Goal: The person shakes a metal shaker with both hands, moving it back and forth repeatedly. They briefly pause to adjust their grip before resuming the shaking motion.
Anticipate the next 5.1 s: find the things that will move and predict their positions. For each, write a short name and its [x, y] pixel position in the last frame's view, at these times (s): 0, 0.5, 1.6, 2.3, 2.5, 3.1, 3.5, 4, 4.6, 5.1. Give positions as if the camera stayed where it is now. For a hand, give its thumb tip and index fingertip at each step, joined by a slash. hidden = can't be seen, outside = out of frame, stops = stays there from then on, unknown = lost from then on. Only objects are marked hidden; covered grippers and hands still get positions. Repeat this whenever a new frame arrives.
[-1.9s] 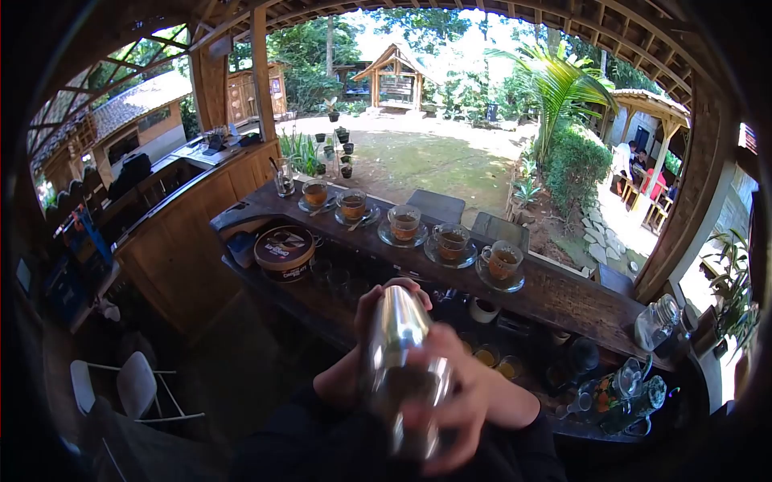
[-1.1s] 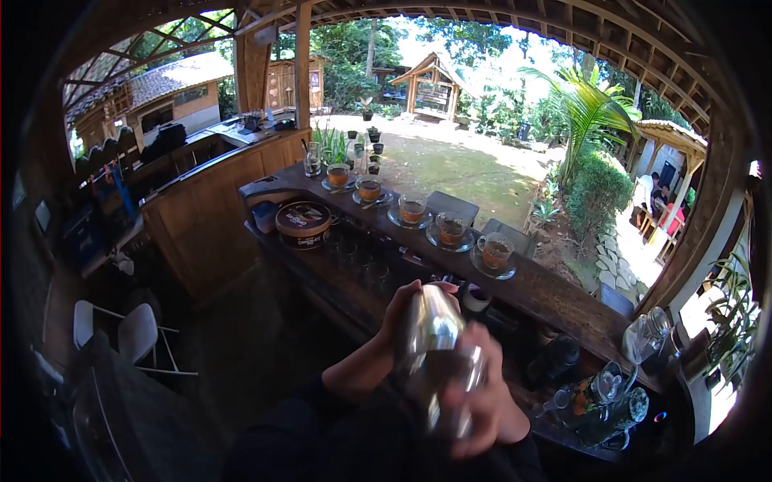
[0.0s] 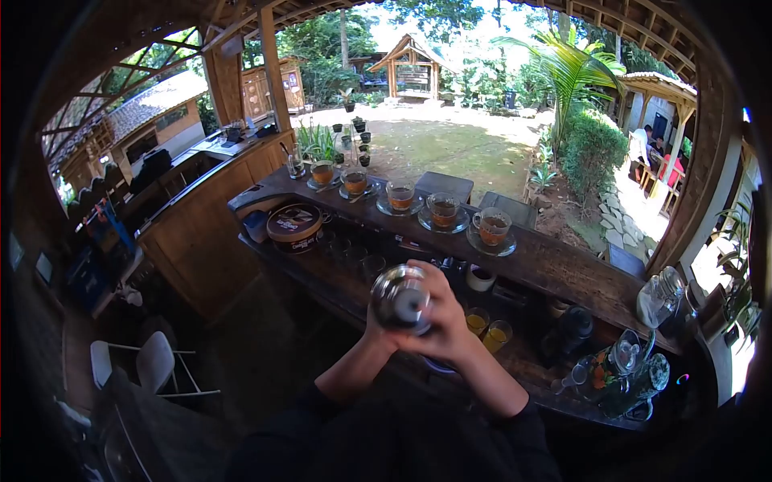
stainless steel cocktail shaker: [402, 300] [351, 268] [335, 315] [417, 272] [391, 379] [451, 298] [411, 286] [389, 269] [334, 316] [358, 338]
left hand: [379, 279]/[410, 278] [343, 262]/[356, 255] [333, 239]/[370, 244] [373, 264]/[402, 265] [359, 270]/[406, 282] [410, 291]/[437, 286] [392, 275]/[416, 270] [365, 254]/[381, 247] [349, 238]/[362, 250] [371, 256]/[383, 268]
right hand: [391, 349]/[412, 316] [341, 310]/[345, 292] [335, 369]/[321, 390] [391, 325]/[425, 282] [407, 443]/[410, 468] [442, 350]/[477, 308] [400, 334]/[419, 306] [371, 307]/[400, 263] [329, 365]/[308, 391] [356, 403]/[339, 431]

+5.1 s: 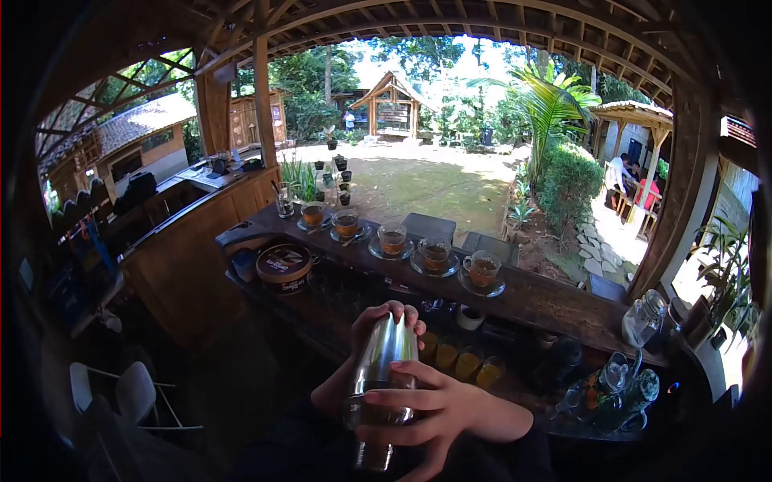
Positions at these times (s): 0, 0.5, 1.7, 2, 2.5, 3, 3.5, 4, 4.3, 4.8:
stainless steel cocktail shaker: [384, 383] [436, 411] [411, 373] [391, 305] [408, 285] [516, 317] [653, 384] [655, 465] [689, 402] [675, 445]
left hand: [384, 305]/[396, 315] [415, 325]/[435, 337] [392, 301]/[415, 307] [376, 299]/[389, 295] [384, 288]/[396, 289] [483, 292]/[505, 306] [624, 345]/[632, 364] [685, 371]/[693, 388] [666, 363]/[667, 381] [662, 376]/[671, 385]
right hand: [390, 443]/[387, 470] [447, 470]/outside [422, 432]/[424, 456] [376, 335]/[396, 299] [388, 307]/[418, 269] [513, 339]/[567, 319] [667, 401]/[712, 395] unknown

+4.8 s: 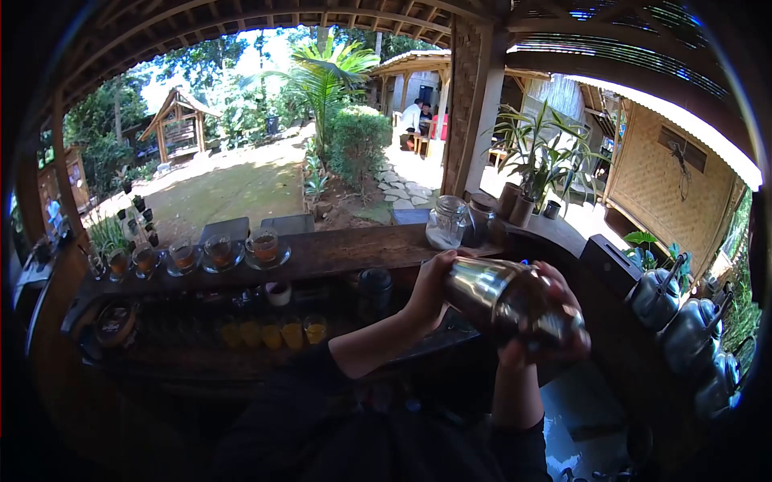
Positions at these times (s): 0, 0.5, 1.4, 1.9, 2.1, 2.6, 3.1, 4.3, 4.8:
stainless steel cocktail shaker: [509, 301] [479, 332] [312, 325] [265, 310] [351, 231] [415, 243] [475, 262] [351, 291] [242, 290]
left hand: [449, 251]/[475, 256] [455, 253]/[480, 263] [331, 222]/[374, 232] [277, 204]/[322, 208] [344, 212]/[370, 222] [389, 221]/[413, 232] [441, 233]/[461, 243] [337, 221]/[364, 227] [271, 230]/[293, 237]
right hand: [503, 348]/[581, 328] [446, 382]/[514, 404] [277, 400]/[282, 428] [263, 394]/[279, 327] [332, 246]/[368, 233] [417, 249]/[455, 239] [477, 274]/[521, 269] [323, 337]/[381, 295] [216, 286]/[188, 294]

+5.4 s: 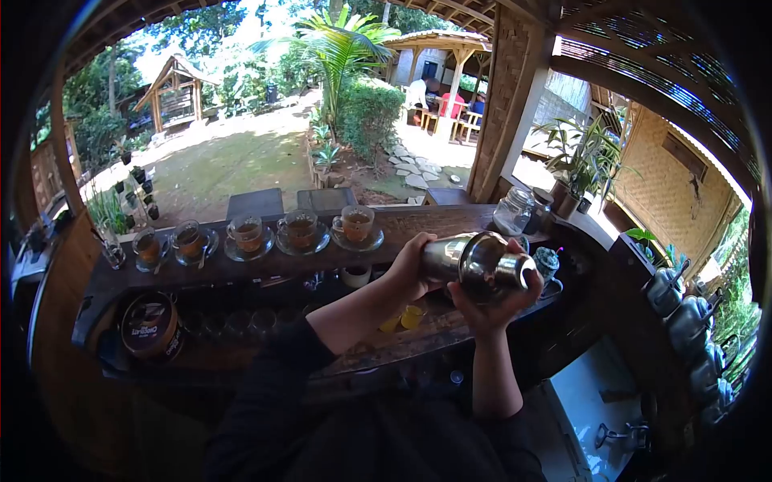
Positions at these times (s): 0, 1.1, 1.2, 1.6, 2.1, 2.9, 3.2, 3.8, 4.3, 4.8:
stainless steel cocktail shaker: [476, 264] [532, 338] [522, 366] [529, 343] [544, 325] [529, 257] [507, 246] [537, 256] [534, 295] [536, 309]
left hand: [439, 234]/[457, 241] [481, 223]/[500, 237] [502, 230]/[523, 239] [482, 234]/[501, 243] [511, 210]/[531, 224] [471, 219]/[485, 229] [465, 209]/[479, 219] [479, 213]/[492, 221] [492, 215]/[507, 225] [512, 212]/[526, 221]
right hand: [450, 296]/[536, 283] [483, 372]/[595, 357] [471, 388]/[573, 402] [464, 375]/[598, 364] [488, 358]/[592, 364] [503, 276]/[595, 257] [490, 269]/[570, 257] [512, 290]/[601, 269] [499, 325]/[586, 287] [493, 334]/[590, 327]

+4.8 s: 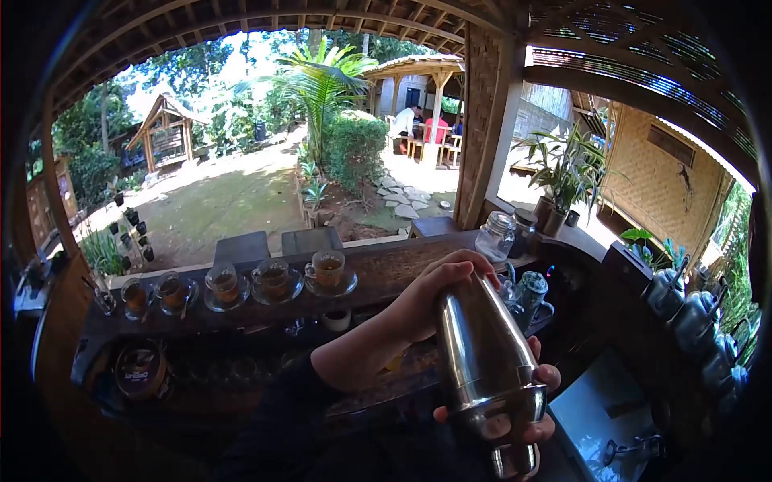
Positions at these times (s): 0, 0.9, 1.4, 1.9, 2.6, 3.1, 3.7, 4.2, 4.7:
stainless steel cocktail shaker: [487, 368] [363, 374] [337, 350] [212, 369] [217, 450] [217, 429] [222, 361] [223, 398] [233, 435]
left hand: [460, 258]/[481, 264] [320, 281]/[355, 268] [281, 298]/[309, 290] [209, 359]/[201, 356] [161, 360]/[185, 342] [171, 361]/[191, 344] [205, 360]/[220, 339] [203, 368]/[218, 353] [182, 372]/[206, 358]
right hand: [439, 396]/[547, 391] [363, 428]/[405, 437] [317, 400]/[344, 368] [233, 417]/[202, 408] outside [245, 472]/outside [227, 405]/[200, 371] [240, 446]/[216, 431] [262, 478]/outside

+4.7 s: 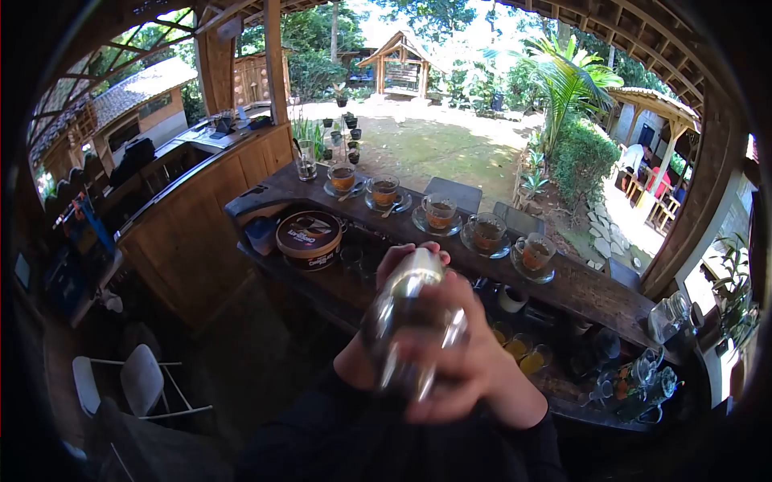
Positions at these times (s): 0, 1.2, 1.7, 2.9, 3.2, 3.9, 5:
stainless steel cocktail shaker: [413, 325] [422, 273] [427, 265] [464, 285] [427, 338] [438, 288] [408, 325]
left hand: [396, 249]/[428, 252] [400, 261]/[413, 255] [403, 254]/[424, 242] [437, 264]/[460, 263] [427, 255]/[453, 261] [414, 249]/[445, 249] [404, 253]/[435, 251]
right hand: [402, 376]/[407, 390] [405, 323]/[411, 306] [407, 309]/[421, 285] [439, 333]/[457, 317] [417, 390]/[420, 403] [416, 328]/[464, 293] [396, 375]/[391, 385]

